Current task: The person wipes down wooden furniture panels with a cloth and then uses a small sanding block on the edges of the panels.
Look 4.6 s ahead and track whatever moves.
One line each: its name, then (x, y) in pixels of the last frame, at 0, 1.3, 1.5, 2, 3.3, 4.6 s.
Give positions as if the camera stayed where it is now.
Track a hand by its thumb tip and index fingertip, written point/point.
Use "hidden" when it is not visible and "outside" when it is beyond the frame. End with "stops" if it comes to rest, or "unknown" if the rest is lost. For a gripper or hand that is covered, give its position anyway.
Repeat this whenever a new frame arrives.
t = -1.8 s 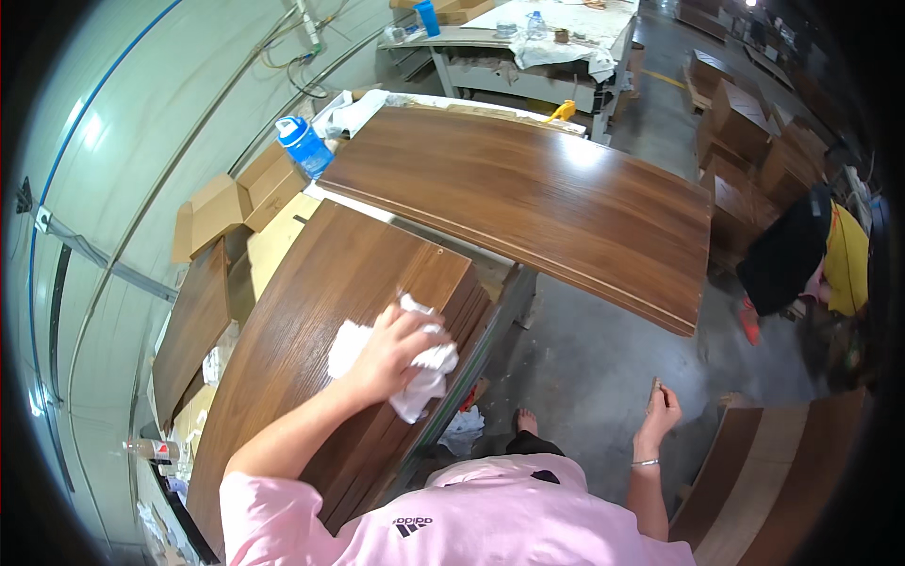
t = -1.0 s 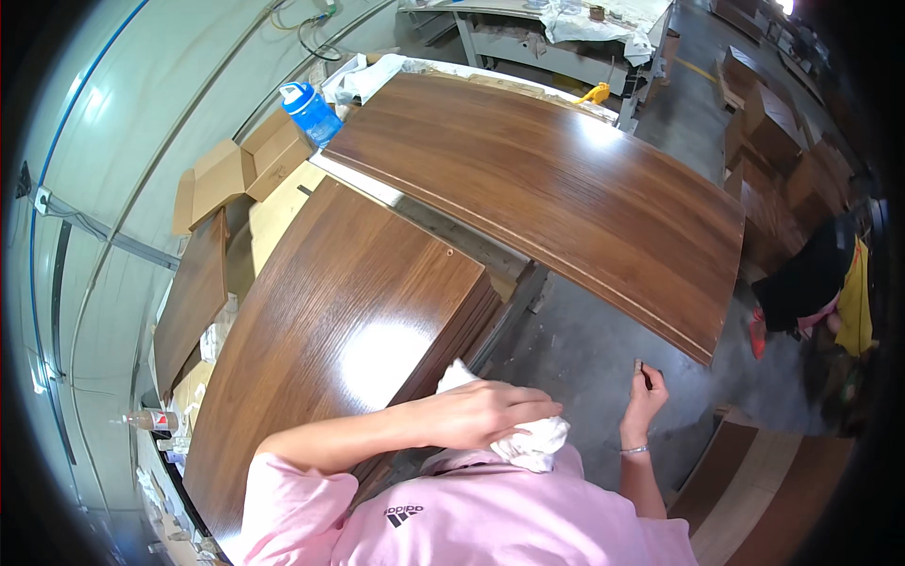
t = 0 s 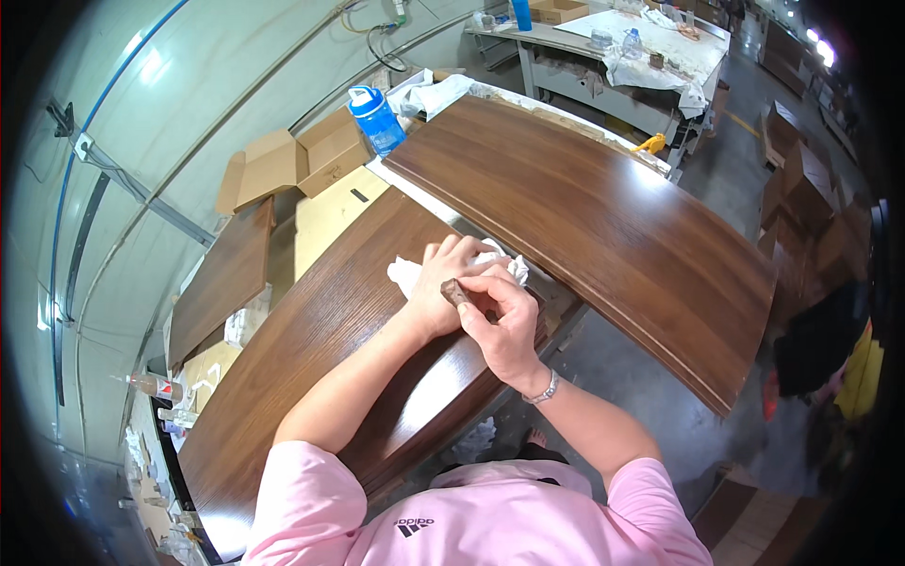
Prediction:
white cloth: (455, 269) (307, 280) (258, 340) (264, 394) (202, 525) (180, 462)
small brown block: (454, 293) (458, 303) (456, 301) (470, 288) (207, 511) hidden
left hand: (488, 287)/(489, 265) (328, 271)/(319, 252) (272, 326)/(262, 311) (291, 395)/(270, 379) (222, 536)/(193, 513) (187, 474)/(178, 463)
right hand: (467, 303)/(460, 286) (461, 315)/(459, 301) (460, 309)/(458, 299) (476, 294)/(468, 285) (204, 514)/(198, 497) (266, 542)/(241, 511)

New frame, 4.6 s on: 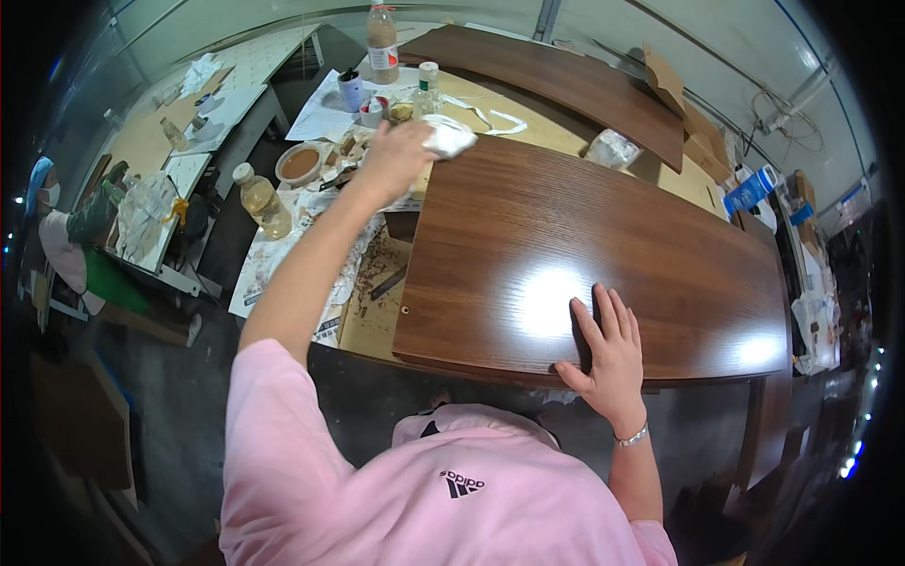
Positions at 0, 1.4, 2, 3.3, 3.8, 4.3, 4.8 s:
white cloth: (444, 137) (467, 181) (669, 203) (769, 334) (765, 277) (748, 287) (651, 316)
glossy brown wooden panel: (615, 269) (595, 289) (620, 282) (635, 296) (612, 314) (622, 301) (615, 284)
left hand: (431, 156)/(432, 132) (438, 200)/(454, 167) (659, 217)/(665, 188) (759, 346)/(771, 329) (759, 286)/(766, 268) (734, 302)/(750, 279) (635, 348)/(652, 313)
right hand: (554, 363)/(577, 303) (680, 363)/(666, 390) (657, 378)/(650, 397) (706, 394)/(711, 366) (710, 387)/(713, 365) (693, 392)/(705, 358) (664, 389)/(675, 357)

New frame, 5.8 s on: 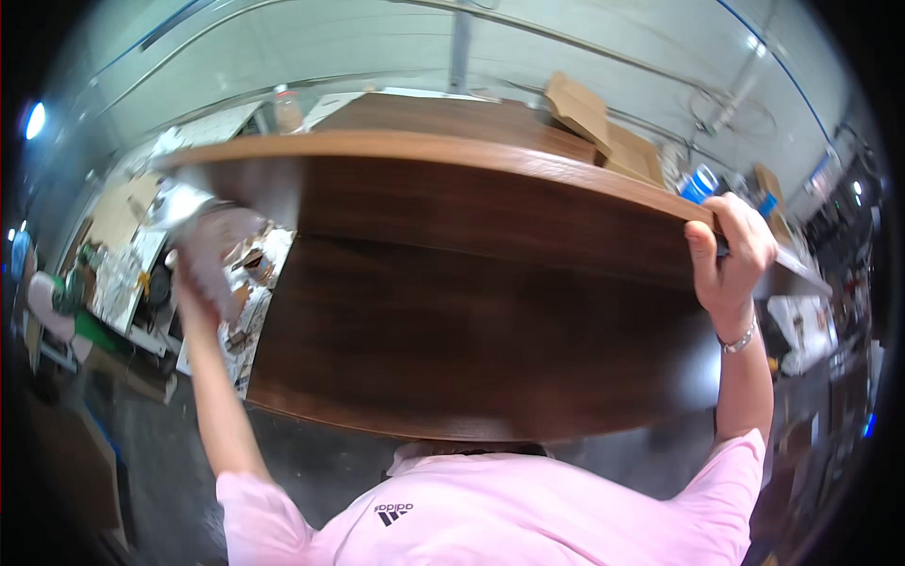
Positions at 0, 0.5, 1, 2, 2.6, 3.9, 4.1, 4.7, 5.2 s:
white cloth: (202, 238) (231, 270) (242, 309) (254, 328) (245, 326) (371, 335) (370, 338) (391, 334) (431, 320)
glossy brown wooden panel: (495, 205) (468, 201) (465, 269) (495, 314) (507, 343) (518, 328) (484, 333) stops
dark rectangular sanding sponge: hidden hidden hidden hidden hidden hidden hidden (300, 299) (288, 279)
left hand: (176, 249)/(198, 236) (201, 226)/(221, 238) (221, 272)/(231, 277) (256, 324)/(256, 321) (248, 323)/(248, 316) (363, 327)/(326, 282) (224, 302)/(217, 287) (295, 301)/(289, 280) (269, 271)/(268, 263)
right hand: (676, 223)/(708, 209) (712, 106)/(736, 133) (614, 147)/(642, 166) (720, 293)/(730, 303) (726, 316)/(725, 331) (736, 315)/(741, 323) (724, 312)/(730, 309) (403, 329)/(400, 282) (452, 319)/(438, 285)

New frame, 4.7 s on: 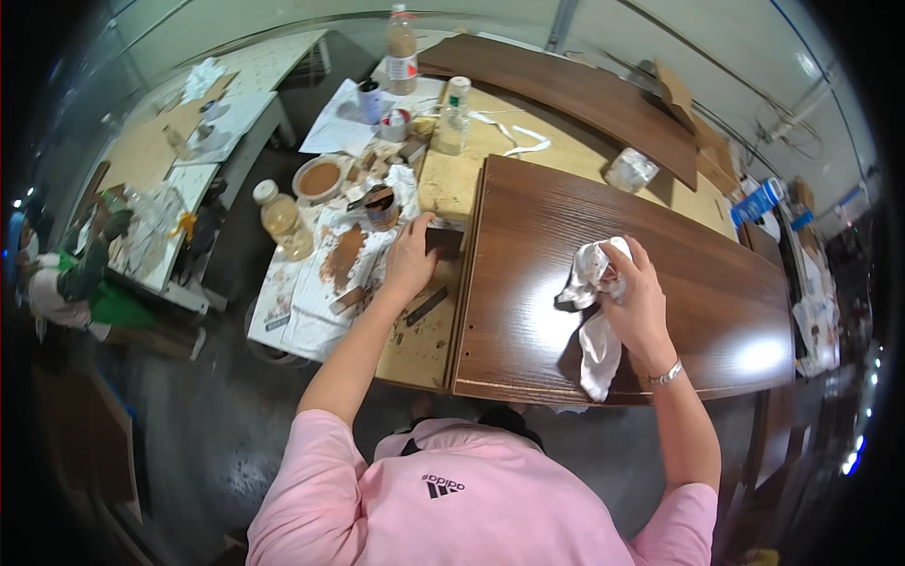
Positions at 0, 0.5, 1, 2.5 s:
white cloth: (597, 297) (625, 285) stops
dark rectangular sanding sponge: (443, 243) (446, 219) (471, 248) (489, 315)
left hand: (434, 246)/(430, 219) (420, 208)/(415, 197) (483, 248)/(482, 236) (470, 355)/(492, 320)
right hand: (607, 292)/(612, 245) (640, 286)/(634, 251) stops

